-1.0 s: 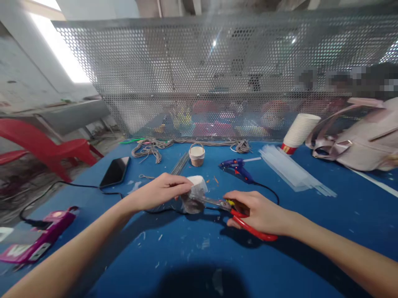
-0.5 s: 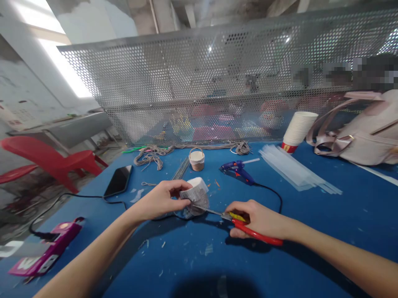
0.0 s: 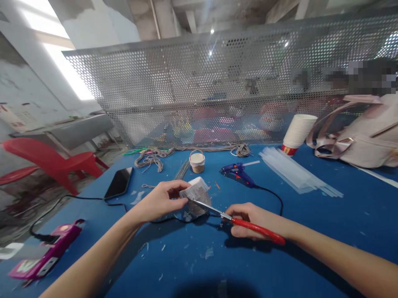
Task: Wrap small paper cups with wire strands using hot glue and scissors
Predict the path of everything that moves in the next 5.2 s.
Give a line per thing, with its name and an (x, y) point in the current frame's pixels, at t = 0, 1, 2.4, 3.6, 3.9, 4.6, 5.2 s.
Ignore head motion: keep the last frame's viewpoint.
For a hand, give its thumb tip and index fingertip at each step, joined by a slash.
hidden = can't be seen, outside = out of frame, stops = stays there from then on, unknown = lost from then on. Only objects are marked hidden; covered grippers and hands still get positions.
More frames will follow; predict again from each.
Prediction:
small paper cup with gray wrapping: (198, 196) (195, 190) (189, 185) (198, 193) (197, 194) (197, 195) (191, 193)
red and yellow scissors: (231, 219) (232, 218) (232, 212) (218, 197) (214, 203) (216, 203) (225, 203)
left hand: (187, 200)/(194, 196) (189, 193)/(189, 195) (188, 194)/(191, 190) (197, 204)/(200, 196) (199, 204)/(201, 200) (195, 202)/(193, 204) (180, 191)/(186, 195)
right hand: (228, 237)/(228, 228) (227, 231)/(227, 227) (225, 224)/(225, 215) (210, 203)/(211, 185) (209, 209)/(208, 192) (209, 211)/(208, 194) (216, 215)/(216, 203)

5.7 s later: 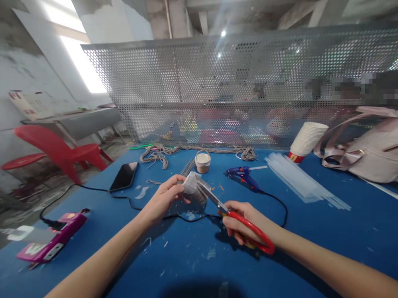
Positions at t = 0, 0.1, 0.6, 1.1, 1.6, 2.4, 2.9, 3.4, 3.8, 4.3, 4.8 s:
small paper cup with gray wrapping: (195, 189) (196, 188) (197, 195) (198, 201) (198, 205) (200, 200) (200, 202) (200, 207) (200, 213) (201, 218) (201, 215)
red and yellow scissors: (228, 213) (228, 219) (225, 219) (226, 219) (228, 222) (227, 223) (227, 222) (229, 223) (231, 224) (230, 226) (234, 234)
left hand: (187, 185)/(190, 186) (187, 185)/(190, 186) (189, 187)/(192, 188) (193, 191)/(195, 194) (195, 196)/(196, 199) (196, 193)/(197, 195) (198, 195)/(198, 197) (199, 200)/(200, 202) (200, 205)/(201, 207) (201, 210)/(201, 213) (201, 206)/(201, 209)
right hand: (219, 222)/(223, 223) (220, 231)/(223, 226) (218, 230)/(225, 227) (219, 231)/(227, 227) (224, 235)/(229, 232) (223, 238)/(228, 230) (222, 238)/(229, 229) (226, 242)/(232, 233) (228, 244)/(236, 235) (229, 245)/(235, 235) (233, 259)/(234, 240)

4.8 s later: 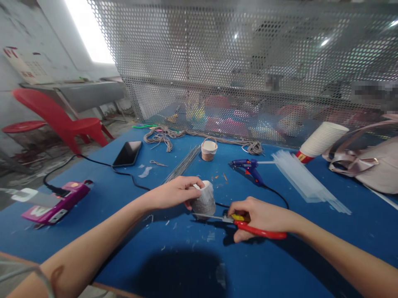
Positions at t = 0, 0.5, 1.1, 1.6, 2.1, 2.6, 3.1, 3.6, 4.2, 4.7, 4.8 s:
small paper cup with gray wrapping: (205, 199) (197, 168) (198, 169) (194, 172) (191, 172) (189, 166) (199, 165) (195, 163) (195, 157) (202, 164) (203, 164)
red and yellow scissors: (235, 221) (244, 203) stops
left hand: (205, 191)/(204, 195) (192, 166)/(192, 168) (188, 177)/(190, 181) (187, 181)/(190, 184) (192, 176)/(189, 178) (189, 163)/(187, 163) (206, 163)/(206, 163) (195, 159)/(198, 159) (193, 153)/(198, 150) (200, 164)/(206, 160) (201, 164)/(207, 160)
right hand: (232, 244)/(233, 226) (248, 211)/(238, 195) (205, 183)/(207, 157) (189, 196)/(192, 187) (201, 177)/(201, 176) (202, 205)/(208, 204) (187, 180)/(190, 186) (194, 210)/(201, 218) (187, 186)/(189, 201) (203, 260)/(200, 249) (205, 255)/(203, 240)

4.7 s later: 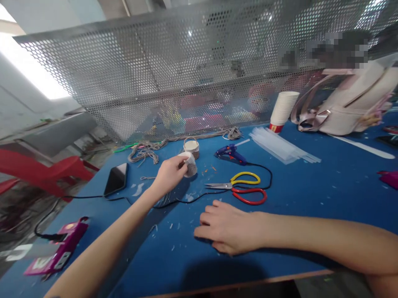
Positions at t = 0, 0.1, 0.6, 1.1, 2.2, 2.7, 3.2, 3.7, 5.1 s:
small paper cup with gray wrapping: (188, 165) (190, 165) (181, 159) (185, 162) (196, 168) stops
red and yellow scissors: (234, 187) (234, 187) (234, 187) (234, 187) (234, 187) (232, 186) (235, 188) (240, 181) hidden
left hand: (185, 166)/(190, 161) (186, 166)/(191, 160) (174, 158)/(176, 154) (180, 161)/(182, 156) unknown
right hand: (210, 247)/(206, 239) (210, 241)/(206, 230) (181, 197)/(185, 183) (183, 201)/(183, 190) (222, 183)/(215, 174) (237, 190)/(226, 185) (243, 195)/(228, 185) (245, 194)/(233, 176) unknown

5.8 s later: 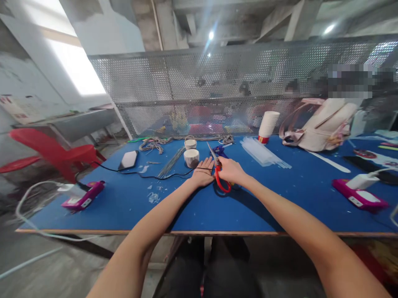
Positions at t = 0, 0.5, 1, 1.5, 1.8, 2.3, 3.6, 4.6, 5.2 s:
red and yellow scissors: (218, 166) (218, 165) (218, 166) (219, 169) (216, 174) (218, 174) (219, 156) (223, 157) (230, 158)
bundle of straight wire strands: (172, 161) (172, 161) (172, 161) (172, 161) (176, 156) (177, 150) (169, 153) stops
left hand: (216, 176)/(216, 169) (192, 185)/(181, 175) (178, 195)/(170, 182) (162, 172)/(162, 171) (175, 165)/(174, 161) (179, 159)/(181, 157) (172, 174)/(169, 167) (163, 184)/(162, 179) (164, 202)/(166, 188)
right hand: (218, 171)/(217, 168) (219, 171)/(217, 168) (218, 171)/(217, 168) (220, 174)/(218, 170) (219, 178)/(216, 176) (221, 179)/(217, 176) (217, 164)/(216, 158) (220, 164)/(220, 158) (226, 165)/(224, 159)

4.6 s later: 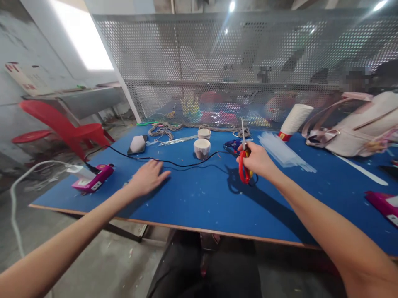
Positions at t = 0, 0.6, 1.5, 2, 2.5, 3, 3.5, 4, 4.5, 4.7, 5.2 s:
red and yellow scissors: (244, 152) (253, 154) (256, 158) (254, 169) (251, 179) (267, 175) (266, 170) (261, 160) (254, 152) stops
left hand: (174, 174)/(172, 167) (174, 192)/(176, 177) (169, 192)/(167, 177) (155, 207)/(166, 186) (172, 180)/(174, 171) (181, 183)/(188, 187) (174, 183)/(181, 186) (192, 176)/(197, 171) (197, 146)/(202, 145) (201, 147)/(202, 153) (200, 145)/(199, 152)
right hand: (239, 159)/(239, 152) (246, 161)/(244, 154) (251, 165)/(249, 159) (249, 176)/(248, 170) (246, 186)/(250, 180) (261, 167)/(264, 163) (261, 168)/(263, 164) (256, 158)/(257, 156) (216, 153)/(213, 152) (210, 157)/(203, 157) (206, 162)/(209, 164)

